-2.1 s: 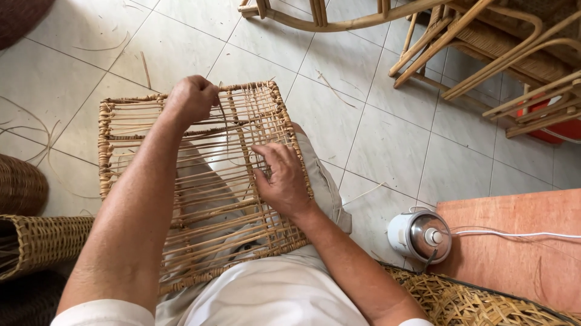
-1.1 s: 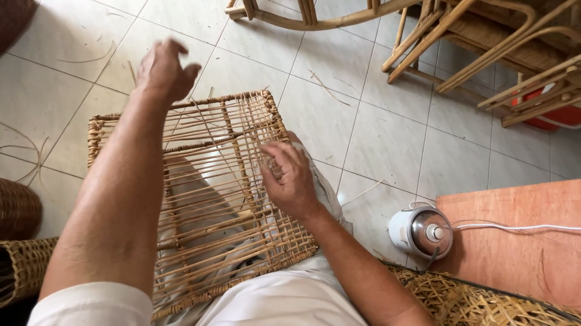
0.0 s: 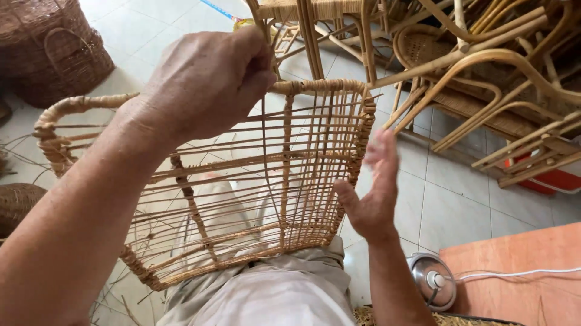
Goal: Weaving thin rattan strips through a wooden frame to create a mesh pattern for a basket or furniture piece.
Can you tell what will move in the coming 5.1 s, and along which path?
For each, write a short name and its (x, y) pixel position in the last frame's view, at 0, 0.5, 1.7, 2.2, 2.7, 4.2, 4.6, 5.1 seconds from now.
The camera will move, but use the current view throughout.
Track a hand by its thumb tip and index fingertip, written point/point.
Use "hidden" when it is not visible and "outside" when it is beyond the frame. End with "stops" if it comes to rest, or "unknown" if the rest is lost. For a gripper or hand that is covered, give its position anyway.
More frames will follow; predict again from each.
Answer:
rectangular rattan basket frame: (227, 177) (207, 170) (194, 157) (195, 159) (191, 158) (195, 169) stops
thin rattan weaving strip: (264, 140) (268, 110) hidden hidden (237, 119) (239, 107) stops
left hand: (267, 74)/(257, 73) (267, 55)/(259, 56) unknown
right hand: (335, 183)/(380, 131) (254, 168)/(285, 77) (262, 182)/(284, 130) (263, 197)/(281, 146) (270, 203)/(277, 150) (257, 161)/(284, 109) (248, 146)/(284, 96) (248, 145)/(286, 89)

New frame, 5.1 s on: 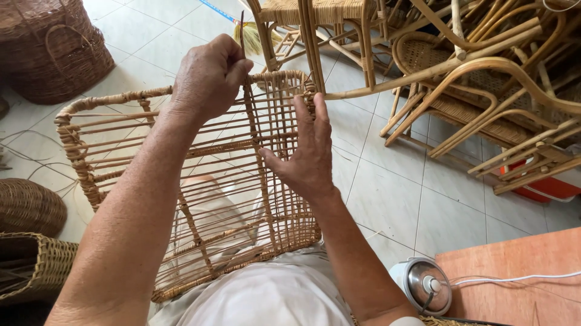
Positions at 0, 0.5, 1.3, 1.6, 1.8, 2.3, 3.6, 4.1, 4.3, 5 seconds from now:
rectangular rattan basket frame: (205, 175) (212, 174) (214, 184) (214, 183) (215, 182) (211, 180) (222, 201) (222, 223) (219, 219) (221, 216)
thin rattan weaving strip: (251, 109) (248, 98) (260, 121) (261, 121) (261, 120) (260, 125) (239, 129) (232, 147) (230, 148) (241, 154)
left hand: (245, 62)/(238, 66) (244, 67)/(236, 68) (253, 159)/(255, 150) (255, 153)/(254, 149) (253, 151)/(252, 150) (256, 159)/(255, 156) (216, 112)/(212, 107) (205, 147)/(205, 147) (203, 153)/(204, 154) (228, 151)/(232, 155)
right hand: (257, 149)/(299, 94) (291, 84)/(286, 67) (287, 111)/(285, 99) (286, 115)/(285, 98) (285, 119)/(287, 99) (289, 121)/(288, 98) (261, 143)/(290, 119) (266, 157)/(286, 141) (266, 153)/(283, 131) (249, 149)/(246, 153)

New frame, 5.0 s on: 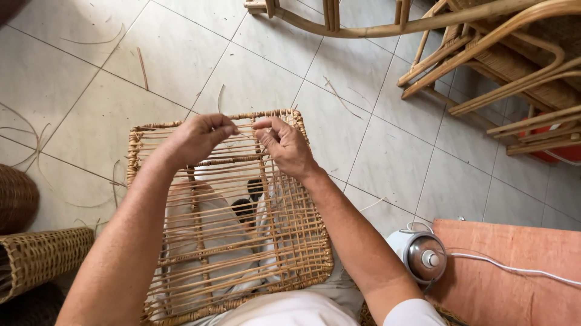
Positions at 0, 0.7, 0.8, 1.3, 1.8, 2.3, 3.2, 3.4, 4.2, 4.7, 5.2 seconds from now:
thin rattan weaving strip: (247, 136) (248, 151) (250, 150) (249, 152) (247, 150) (247, 148) (250, 146) stops
left hand: (230, 132)/(235, 135) (232, 150)/(231, 146) (233, 150)/(232, 145) (237, 144)/(230, 149) (234, 146)/(233, 147) (235, 144)/(239, 136) (235, 138)/(241, 134) (237, 140)/(236, 135) (239, 139)/(238, 136) (240, 131)/(239, 132) (240, 135)/(240, 132)
right hand: (256, 132)/(253, 135) (265, 150)/(266, 154) (266, 151)/(266, 155) (267, 153)/(271, 158) (264, 155)/(267, 159) (260, 159)/(265, 161) (260, 157)/(263, 156) (262, 157)/(264, 155) (264, 155)/(263, 155) (264, 152)/(262, 150) (264, 155)/(264, 155)

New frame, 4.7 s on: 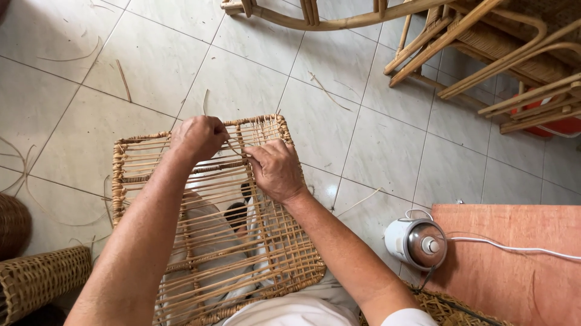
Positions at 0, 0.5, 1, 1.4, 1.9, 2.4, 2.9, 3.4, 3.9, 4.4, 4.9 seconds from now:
thin rattan weaving strip: (235, 149) (234, 150) (232, 151) (229, 152) (227, 151) (230, 143) (231, 144) (232, 145) (238, 150) (236, 147) (227, 140)
left hand: (223, 137)/(222, 138) (223, 140)/(223, 137) (220, 141)/(218, 134) (218, 141)/(213, 137) (222, 136)/(216, 136) (218, 125)/(215, 128) (220, 126)/(218, 129) (222, 127)/(220, 129) (227, 138)/(224, 133) (226, 141)/(224, 131) (207, 124)/(203, 128)
right hand: (247, 157)/(246, 155) (248, 160)/(248, 159) (246, 160)/(243, 159) (243, 161)/(242, 161) (242, 161)/(243, 166) (243, 162)/(242, 156) (248, 162)/(245, 162) (248, 162)/(245, 163) (249, 166)/(250, 167) (251, 166)/(251, 167) (252, 166)/(248, 164)

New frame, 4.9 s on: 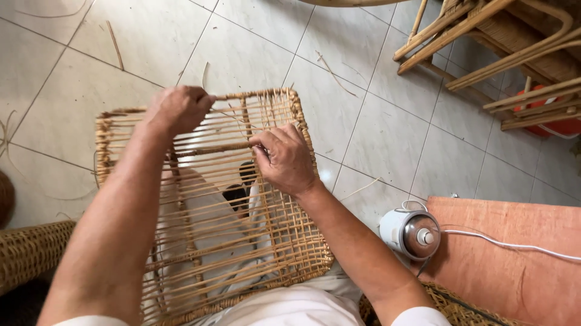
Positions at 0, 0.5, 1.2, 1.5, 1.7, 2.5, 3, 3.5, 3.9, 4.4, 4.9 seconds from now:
rectangular rattan basket frame: (211, 201) (221, 201) (215, 278) (207, 268) (207, 257) (197, 235) (198, 236) (194, 245) (195, 249) (201, 243) (210, 235)
thin rattan weaving strip: (234, 118) (286, 149) (284, 246) (284, 246) (301, 259) (289, 222) (289, 230) (302, 225) (299, 222) (249, 235) (296, 316)
left hand: (214, 99)/(208, 103) (226, 59)/(215, 58) (224, 169)/(205, 108) (262, 189)/(209, 152) (268, 216)/(245, 223) (264, 189)/(257, 201) (275, 204)/(271, 202) (277, 199)/(280, 198) (288, 193)/(273, 201) (244, 207)/(226, 217) (280, 314)/(265, 303)
right hand: (260, 146)/(256, 143) (308, 190)/(311, 176) (414, 171)/(432, 101) (404, 166)/(422, 106) (406, 159)/(426, 101) (396, 137)/(415, 88) (388, 130)/(399, 92) (385, 135)/(403, 93) (383, 142)/(402, 98) (382, 138)/(400, 88) (385, 133)/(402, 85)

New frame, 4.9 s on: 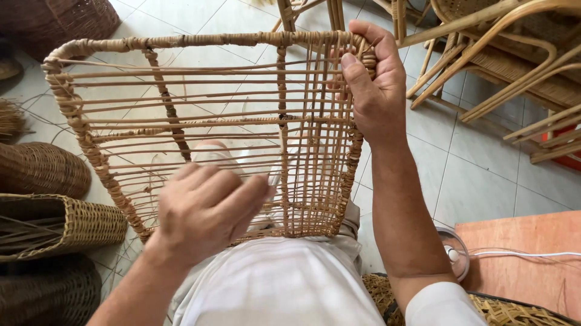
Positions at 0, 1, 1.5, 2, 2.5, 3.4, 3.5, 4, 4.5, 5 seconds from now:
rectangular rattan basket frame: (225, 138) (217, 131) (213, 135) (208, 136) stops
thin rattan weaving strip: (277, 172) (281, 79) (279, 79) (272, 77) (275, 73) (284, 94) (274, 87) (274, 87) (274, 87) (276, 72)
left hand: (267, 180)/(258, 181) (279, 39)/(268, 34) (272, 41)/(261, 38) (270, 40)/(257, 30) (260, 7)/outside (270, 154)/(270, 133) (271, 166)/(268, 143) (279, 172)/(280, 145) (263, 144)/(266, 130) (268, 131)/(272, 124)
right hand: (347, 61)/(352, 25) (272, 130)/(347, 62) (271, 139)/(347, 65) (270, 122)/(351, 34) (315, 44)/(322, 14) (315, 37)/(313, 24) stops

